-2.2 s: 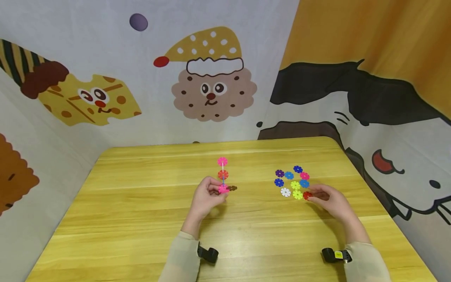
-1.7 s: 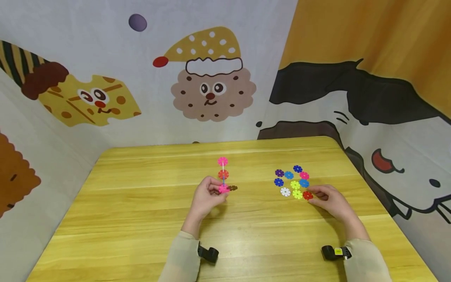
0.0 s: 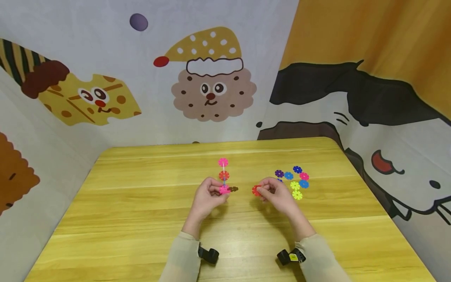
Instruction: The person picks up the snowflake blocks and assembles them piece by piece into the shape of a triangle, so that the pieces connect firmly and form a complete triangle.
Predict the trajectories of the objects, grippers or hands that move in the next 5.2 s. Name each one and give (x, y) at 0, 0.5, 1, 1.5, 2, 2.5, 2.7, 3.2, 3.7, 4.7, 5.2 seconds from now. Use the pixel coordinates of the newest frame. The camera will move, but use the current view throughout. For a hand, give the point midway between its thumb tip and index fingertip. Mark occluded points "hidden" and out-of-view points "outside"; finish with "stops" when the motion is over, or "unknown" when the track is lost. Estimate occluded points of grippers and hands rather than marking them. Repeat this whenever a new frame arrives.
multicolored snowflake block assembly: (224, 179) (226, 180) (228, 181) (224, 177) (225, 173) (218, 175) (218, 176) (217, 178) (214, 178) stops
red snowflake block: (256, 190) (244, 191) (243, 191) (239, 188) (240, 184) (234, 189) (233, 189) stops
left hand: (226, 193) (228, 194) (230, 195) (226, 189) (230, 188) (235, 189) (235, 189) (236, 191) (233, 190) stops
right hand: (260, 190) (246, 189) (244, 190) (243, 187) (244, 184) (238, 189) (237, 189) (237, 190) (251, 186) (301, 195) (300, 197)

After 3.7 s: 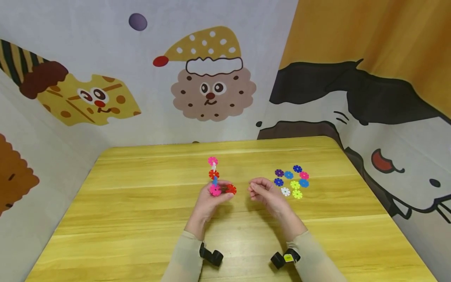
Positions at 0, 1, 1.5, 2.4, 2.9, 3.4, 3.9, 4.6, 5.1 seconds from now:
yellow snowflake block: (297, 194) (297, 194) (298, 194) (254, 192) (241, 191) (240, 190) (240, 188) stops
right hand: (251, 185) (301, 194) (300, 196) (259, 192) (246, 192) (245, 193) (245, 188) (285, 189) (289, 192)

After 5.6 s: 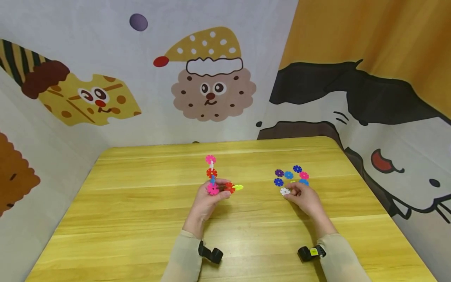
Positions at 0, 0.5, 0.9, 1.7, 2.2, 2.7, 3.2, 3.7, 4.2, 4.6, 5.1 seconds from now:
multicolored snowflake block assembly: (213, 177) (213, 177) (213, 177) (213, 178) (214, 178) (215, 178) (213, 176) (209, 177) (207, 177) (203, 177) (201, 176)
red snowflake block: (230, 188) (230, 188) (231, 188) (230, 190) (231, 190) (231, 190) (229, 187) (223, 189) (221, 190) (218, 189) (216, 187)
yellow snowflake block: (238, 187) (238, 187) (239, 187) (239, 189) (238, 189) (238, 190) (236, 187) (231, 189) (229, 190) (226, 189) (224, 187)
white snowflake block: (285, 191) (285, 194) (282, 195) (249, 190) (246, 190) (246, 190) (244, 188) (239, 190) (238, 191) (235, 189) (232, 188)
right hand: (288, 193) (287, 195) (284, 193) (252, 188) (248, 189) (249, 189) (246, 187) (243, 189) (241, 190) (247, 189) (292, 184)

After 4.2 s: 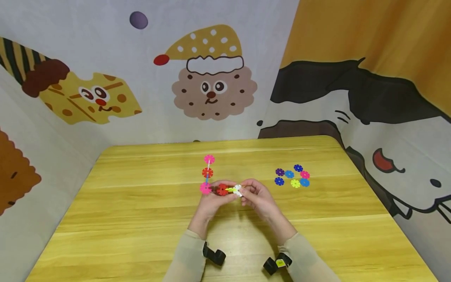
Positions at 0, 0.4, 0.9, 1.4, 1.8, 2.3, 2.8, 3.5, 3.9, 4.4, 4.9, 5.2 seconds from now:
light blue snowflake block: (304, 183) (304, 183) (304, 183) (304, 183) (304, 182) (305, 183) (307, 186) (266, 190) (247, 190) stops
right hand: (241, 189) (248, 188) (293, 183) (309, 183) (306, 182) (305, 184) (309, 186) (269, 190) (251, 192) stops

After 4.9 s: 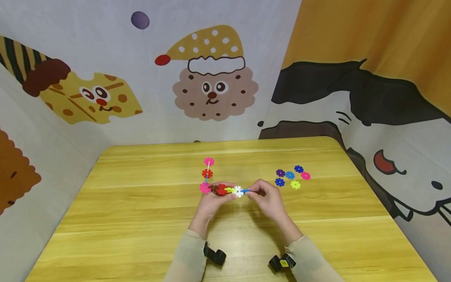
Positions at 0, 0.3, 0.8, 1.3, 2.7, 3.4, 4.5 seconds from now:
multicolored snowflake block assembly: (207, 178) (208, 179) (215, 173) (218, 185) (219, 194) stops
red snowflake block: (221, 190) (222, 189) (229, 184) (233, 193) (233, 204) stops
yellow snowflake block: (230, 190) (231, 189) (237, 185) (242, 193) (240, 204) stops
white snowflake block: (238, 191) (239, 190) (245, 187) (249, 193) (247, 202) stops
light blue snowflake block: (245, 191) (245, 190) (253, 187) (257, 192) (255, 203) stops
left hand: (238, 191) (238, 191) (233, 195) (211, 170) (221, 177) stops
right hand: (250, 194) (249, 192) (256, 190) (261, 194) (270, 192) (300, 184) (290, 186)

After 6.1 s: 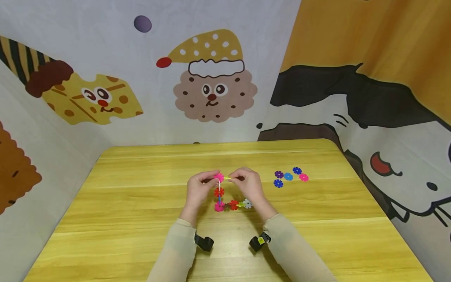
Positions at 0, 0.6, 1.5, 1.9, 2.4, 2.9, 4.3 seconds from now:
dark blue snowflake block: (278, 183) (278, 183) (278, 183) (278, 183) (278, 183) (279, 183) (249, 179)
right hand: (230, 179) (229, 179) (228, 180) (236, 179) (277, 180) (282, 183) (252, 179)

